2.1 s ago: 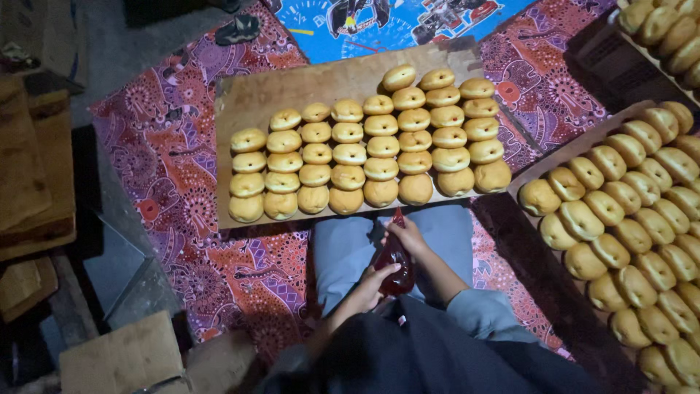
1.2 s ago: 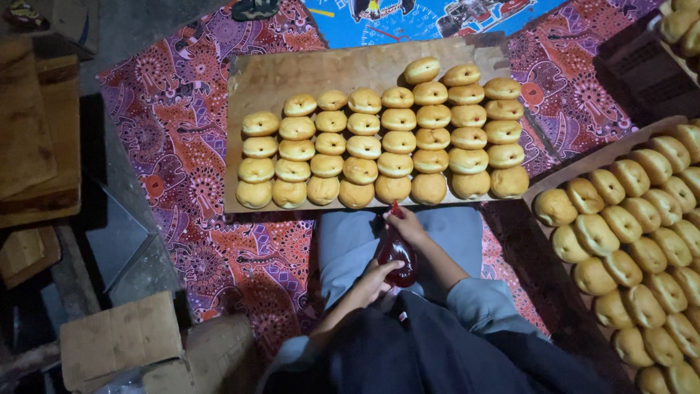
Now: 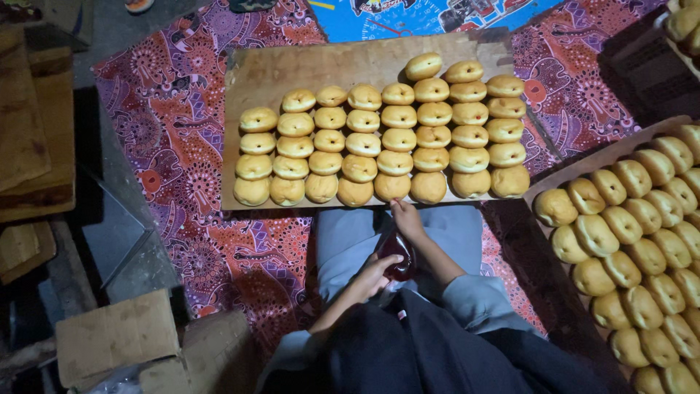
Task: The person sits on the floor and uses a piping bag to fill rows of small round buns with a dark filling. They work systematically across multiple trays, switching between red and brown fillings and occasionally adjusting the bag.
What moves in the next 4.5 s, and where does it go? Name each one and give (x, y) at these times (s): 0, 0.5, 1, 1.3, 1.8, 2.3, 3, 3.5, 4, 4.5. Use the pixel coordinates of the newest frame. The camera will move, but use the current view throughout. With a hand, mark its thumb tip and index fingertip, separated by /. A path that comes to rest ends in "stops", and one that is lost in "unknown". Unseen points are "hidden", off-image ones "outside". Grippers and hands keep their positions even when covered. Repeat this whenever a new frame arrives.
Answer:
piping bag of red filling: (398, 253) (402, 241) (402, 226) (402, 224) (404, 220) (407, 220) (415, 205) (423, 195) stops
left hand: (400, 257)/(401, 249) (405, 250)/(406, 241) (404, 229)/(405, 219) (403, 226)/(405, 217) (402, 219)/(405, 214) (404, 218)/(408, 216) (416, 208)/(416, 199) (424, 194)/(424, 184) stops
right hand: (392, 200)/(392, 209) (390, 194)/(398, 196) (389, 175)/(398, 182) (392, 173)/(399, 179) (390, 170)/(399, 181) (395, 169)/(399, 182) (399, 159)/(410, 156) (398, 156)/(406, 158) (394, 163)/(404, 159) (398, 151)/(404, 158)

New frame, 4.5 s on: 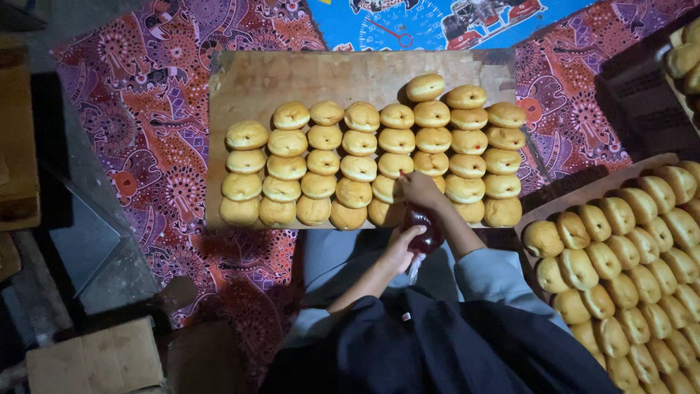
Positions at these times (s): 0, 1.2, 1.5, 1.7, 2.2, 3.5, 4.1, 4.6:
piping bag of red filling: (422, 227) (427, 192) (427, 194) (427, 194) (429, 175) (432, 167) (375, 256) (341, 276)
left hand: (422, 228)/(424, 220) (426, 190)/(430, 189) (427, 191)/(430, 192) (428, 195)/(430, 192) (432, 175)/(436, 175) (433, 164)/(438, 169) (383, 268)/(375, 251) (347, 282)/(343, 268)
right hand: (399, 178)/(404, 184) (395, 150)/(405, 155) (396, 153)/(406, 159) (397, 152)/(406, 161) (398, 138)/(412, 135) (403, 127)/(410, 131) (361, 221)/(367, 215) (323, 231)/(331, 233)

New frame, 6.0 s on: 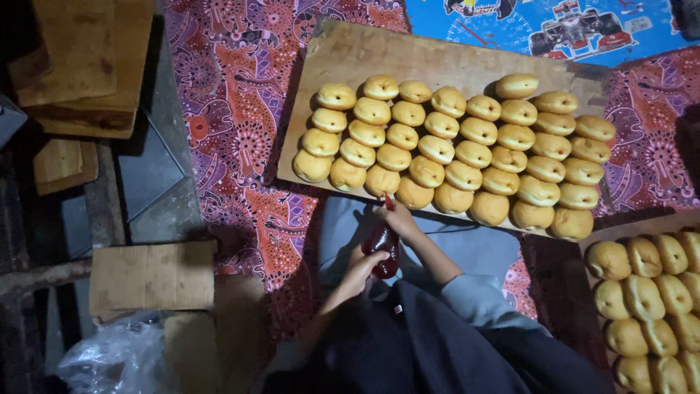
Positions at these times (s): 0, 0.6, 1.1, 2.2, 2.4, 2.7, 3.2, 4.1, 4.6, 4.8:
piping bag of red filling: (382, 247) (400, 228) (401, 222) (407, 224) (416, 218) (421, 202) (423, 193) (435, 182) (431, 172) (429, 173)
left hand: (385, 255)/(384, 242) (406, 233)/(403, 219) (405, 226)/(402, 215) (411, 230)/(409, 217) (421, 223)/(416, 212) (428, 203)/(422, 195) (428, 186)/(421, 181) (440, 181)/(436, 178) (437, 165)/(433, 164) (435, 165)/(434, 167)
right hand: (376, 210)/(381, 212) (394, 180)/(399, 181) (394, 175)/(396, 180) (403, 182)/(410, 177) (404, 169)/(410, 168) (404, 160)/(413, 162) (405, 154)/(407, 159) (412, 141)/(422, 139) (407, 136)/(414, 139) (405, 135)/(409, 137)

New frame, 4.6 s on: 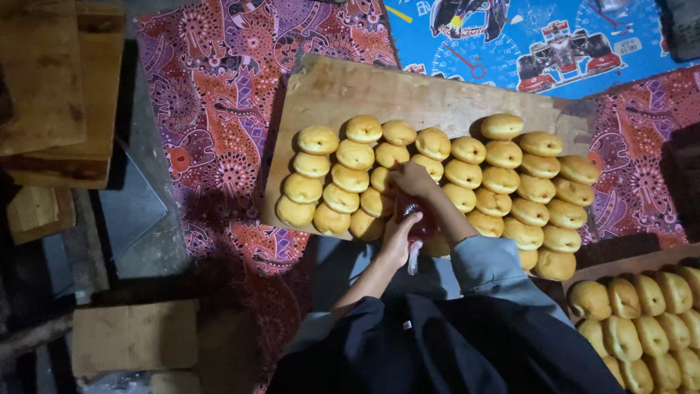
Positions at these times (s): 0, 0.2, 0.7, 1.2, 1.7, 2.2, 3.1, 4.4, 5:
piping bag of red filling: (415, 216) (413, 215) (413, 212) (425, 210) (423, 198) (421, 193) (413, 195) (503, 332) (478, 333)
left hand: (419, 216)/(416, 210) (418, 212)/(418, 211) (416, 209)/(414, 209) (428, 214)/(424, 208) (425, 196)/(421, 187) (420, 187)/(419, 182) (413, 188)/(414, 186) (437, 338)/(438, 317) (404, 308)/(404, 294)
right hand: (392, 173)/(399, 174) (390, 172)/(395, 171) (395, 164)/(400, 171) (402, 175)/(409, 161) (402, 152)/(411, 152) (400, 145)/(401, 145) (398, 141)/(406, 147) (529, 322)/(543, 328) (502, 322)/(509, 323)

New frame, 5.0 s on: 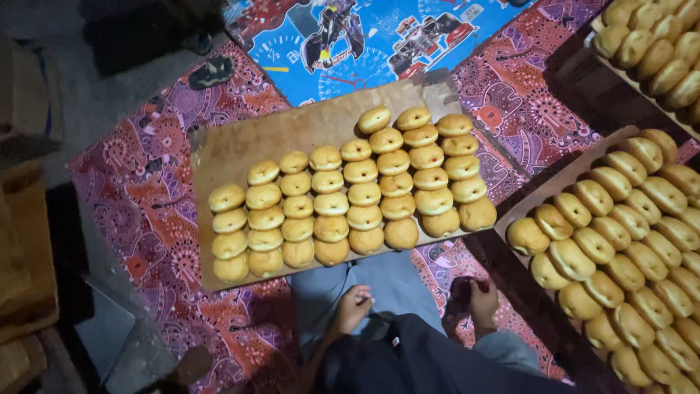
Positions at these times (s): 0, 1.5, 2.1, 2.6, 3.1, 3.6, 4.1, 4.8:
piping bag of red filling: (464, 293) (470, 303) (469, 298) (469, 303) stops
left hand: (376, 298)/(371, 286) (370, 268)/(370, 267) (370, 293)/(373, 288) (264, 329)/(265, 326) (202, 364)/(202, 361) (197, 335)/(198, 332) (197, 336)/(199, 332) (194, 359)/(197, 354)
right hand: (470, 271)/(479, 269) (466, 281)/(484, 285) (479, 292)/(504, 306) (445, 303)/(466, 300) (421, 284)/(433, 280) (444, 295)/(453, 291) (466, 307)/(473, 303) (447, 297)/(454, 293)

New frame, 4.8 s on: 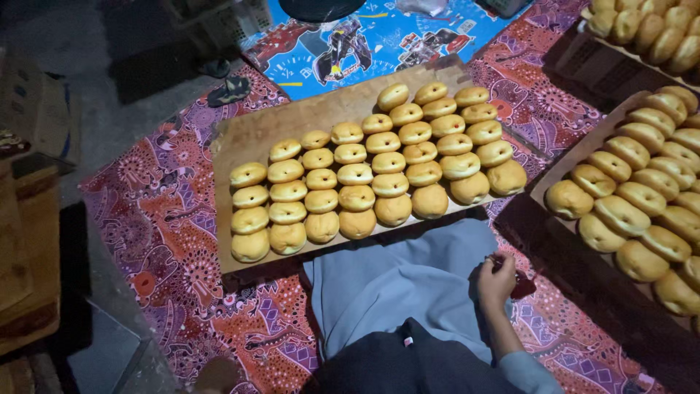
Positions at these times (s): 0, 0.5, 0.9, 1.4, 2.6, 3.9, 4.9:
piping bag of brown filling: (215, 377) (290, 318) (423, 288) (433, 277) (441, 276) (433, 269) (432, 267)
left hand: (212, 347)/(216, 344) (271, 317)/(276, 311) (414, 254)/(411, 250) (432, 241)/(433, 240) (445, 296)/(445, 278) (437, 278)/(439, 267) (435, 272)/(437, 260)
right hand: (490, 260)/(496, 254) (382, 279)/(380, 250) (431, 285)/(413, 258) (440, 279)/(431, 273) (451, 239)/(442, 238) (419, 228)/(419, 235) (419, 221)/(418, 230)

